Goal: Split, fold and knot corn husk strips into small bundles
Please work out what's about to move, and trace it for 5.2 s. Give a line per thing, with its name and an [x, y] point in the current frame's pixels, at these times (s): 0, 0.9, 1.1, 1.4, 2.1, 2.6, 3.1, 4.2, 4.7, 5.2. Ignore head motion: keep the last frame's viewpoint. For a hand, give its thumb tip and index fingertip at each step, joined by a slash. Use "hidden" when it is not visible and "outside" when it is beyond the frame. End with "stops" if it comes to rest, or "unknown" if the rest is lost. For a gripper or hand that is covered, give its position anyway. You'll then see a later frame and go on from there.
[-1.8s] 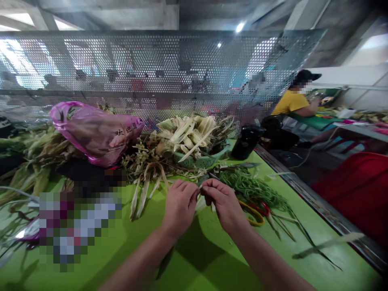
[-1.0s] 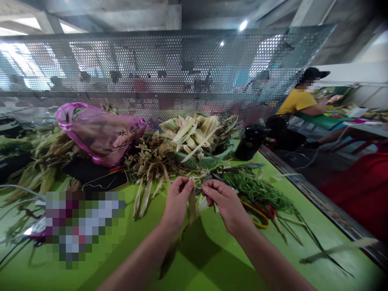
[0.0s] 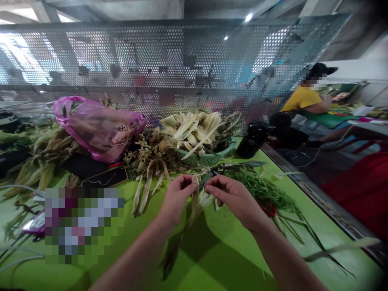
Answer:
pale corn husk strip bundle: [195, 205] [195, 207] [197, 209] [202, 212] [199, 216] [206, 216] [203, 215] [206, 211] [206, 212] [198, 209]
left hand: [199, 183]/[197, 182] [200, 183]/[194, 180] [203, 187]/[200, 187] [200, 186]/[202, 187] [195, 188]/[200, 189] [199, 184]/[199, 187] [198, 188]/[201, 190] [203, 191]/[202, 195] [198, 188]/[200, 193] [200, 194]/[198, 197]
right hand: [205, 189]/[204, 190] [205, 183]/[206, 187] [203, 184]/[205, 184] [203, 185]/[205, 187] [201, 189]/[202, 193] [203, 185]/[205, 190] [205, 183]/[207, 187] stops

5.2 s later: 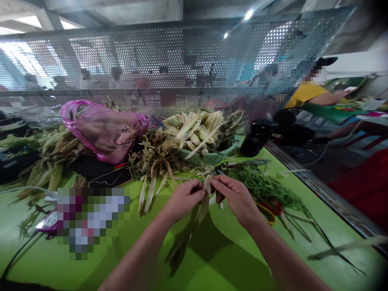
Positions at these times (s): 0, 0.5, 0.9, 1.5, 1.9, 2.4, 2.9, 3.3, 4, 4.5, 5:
pale corn husk strip bundle: [203, 207] [203, 208] [202, 208] [205, 208] [202, 203] [212, 188] [205, 180] [211, 183] [216, 180] [208, 170] [194, 165]
left hand: [205, 193]/[203, 196] [204, 192]/[202, 196] [208, 190]/[203, 197] [209, 185]/[204, 192] [203, 180]/[201, 185] [209, 193]/[201, 204] [207, 183]/[209, 191] [212, 187]/[214, 196] [213, 189]/[210, 188] [200, 175]/[201, 186] [191, 170]/[194, 171]
right hand: [211, 180]/[210, 189] [210, 183]/[208, 185] [210, 183]/[209, 186] [212, 182]/[213, 186] [207, 190]/[209, 183] [217, 180]/[218, 180] [230, 200]/[223, 201] [223, 175]/[222, 176] [236, 170]/[235, 173] [229, 176]/[231, 181] [216, 179]/[212, 182]

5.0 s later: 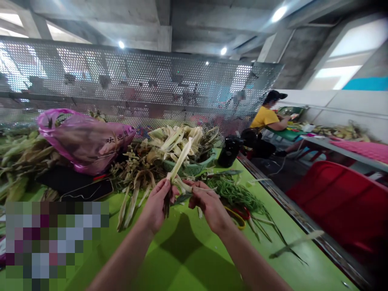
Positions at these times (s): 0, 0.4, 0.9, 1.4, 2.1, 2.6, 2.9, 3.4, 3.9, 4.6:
pale corn husk strip bundle: [175, 175] [173, 173] [176, 174] [179, 175] [178, 173] [173, 172] [167, 170] [166, 169] [167, 167] [172, 169]
scissors with red and yellow handles: [233, 211] [233, 211] [233, 211] [233, 211] [216, 204] [231, 219] [241, 223] [262, 235] [206, 232] [195, 223]
left hand: [172, 180]/[174, 181] [170, 180]/[171, 182] [171, 181]/[174, 184] [177, 187]/[176, 187] [176, 190]/[175, 187] [172, 186]/[170, 184] [165, 183]/[163, 180] [165, 183]/[163, 181] [168, 183]/[165, 181] [172, 187]/[170, 184]
right hand: [193, 188]/[190, 191] [183, 199]/[182, 186] [181, 199]/[181, 191] [196, 187]/[196, 189] [233, 216]/[224, 206] [245, 221]/[237, 213] [246, 225]/[232, 200] [255, 228]/[246, 216] [211, 234]/[198, 216] [193, 226]/[192, 207]

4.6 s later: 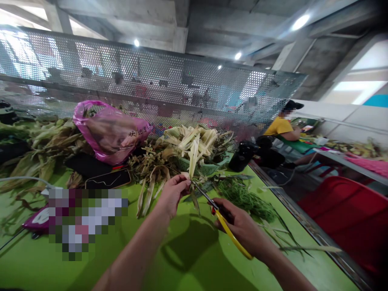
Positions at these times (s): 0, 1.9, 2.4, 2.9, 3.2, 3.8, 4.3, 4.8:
pale corn husk strip bundle: [193, 166] [201, 166] [224, 189] [183, 159] [189, 163] [211, 180] [202, 181] [209, 183]
scissors with red and yellow handles: [221, 217] hidden [258, 222] stops
left hand: [193, 182]/[190, 180] [196, 185]/[192, 181] [212, 206]/[208, 201] [183, 173]/[179, 169] [187, 177]/[184, 173] [212, 196]/[208, 198] [204, 187]/[203, 187] [204, 196]/[204, 201]

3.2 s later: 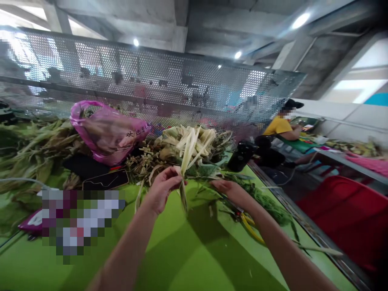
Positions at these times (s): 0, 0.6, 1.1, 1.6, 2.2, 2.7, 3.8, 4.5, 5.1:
pale corn husk strip bundle: [186, 163] [208, 181] [199, 182] [206, 184] [209, 193] [209, 198] [208, 208] [209, 216] [209, 219]
smartphone with lit screen: [90, 223] [90, 223] [90, 223] [90, 223] [90, 223] [90, 223] [90, 223] [98, 217] [99, 236]
left hand: [183, 178]/[181, 174] [209, 197]/[205, 199] [201, 188]/[200, 188] [202, 196]/[201, 202] [206, 212]/[210, 211] [208, 219]/[207, 208] [189, 214]/[183, 198] [102, 230]/[87, 201] [157, 227]/[150, 207]
right hand: [213, 182]/[210, 184] [213, 181]/[211, 182] [202, 194]/[206, 198] [212, 189]/[209, 186] [213, 199]/[210, 197] [212, 213]/[211, 198] [215, 209]/[213, 203] [215, 211]/[212, 207] [214, 216]/[211, 210]

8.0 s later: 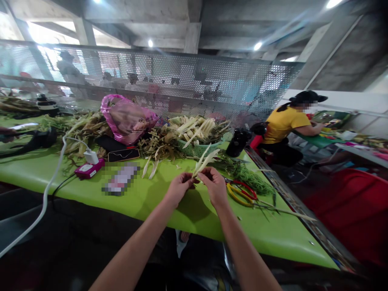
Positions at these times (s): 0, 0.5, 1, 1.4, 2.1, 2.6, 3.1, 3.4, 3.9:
pale corn husk strip bundle: [196, 171] [200, 175] [192, 173] [191, 171] [189, 171] [191, 175] [193, 176] [189, 173] [191, 175]
left hand: [197, 179]/[195, 178] [199, 180]/[198, 176] [193, 178]/[187, 171] [191, 177]/[186, 172] [191, 176]/[186, 171] [193, 179]/[189, 175] [194, 176]/[193, 177] [188, 173]/[187, 174] [191, 177]/[188, 176]
right hand: [199, 173]/[200, 174] [202, 172]/[202, 172] [195, 177]/[193, 172] [194, 178]/[191, 174] [191, 181]/[190, 179] [196, 176]/[194, 169] [197, 176]/[197, 175] [192, 183]/[190, 182] [198, 175]/[197, 175]

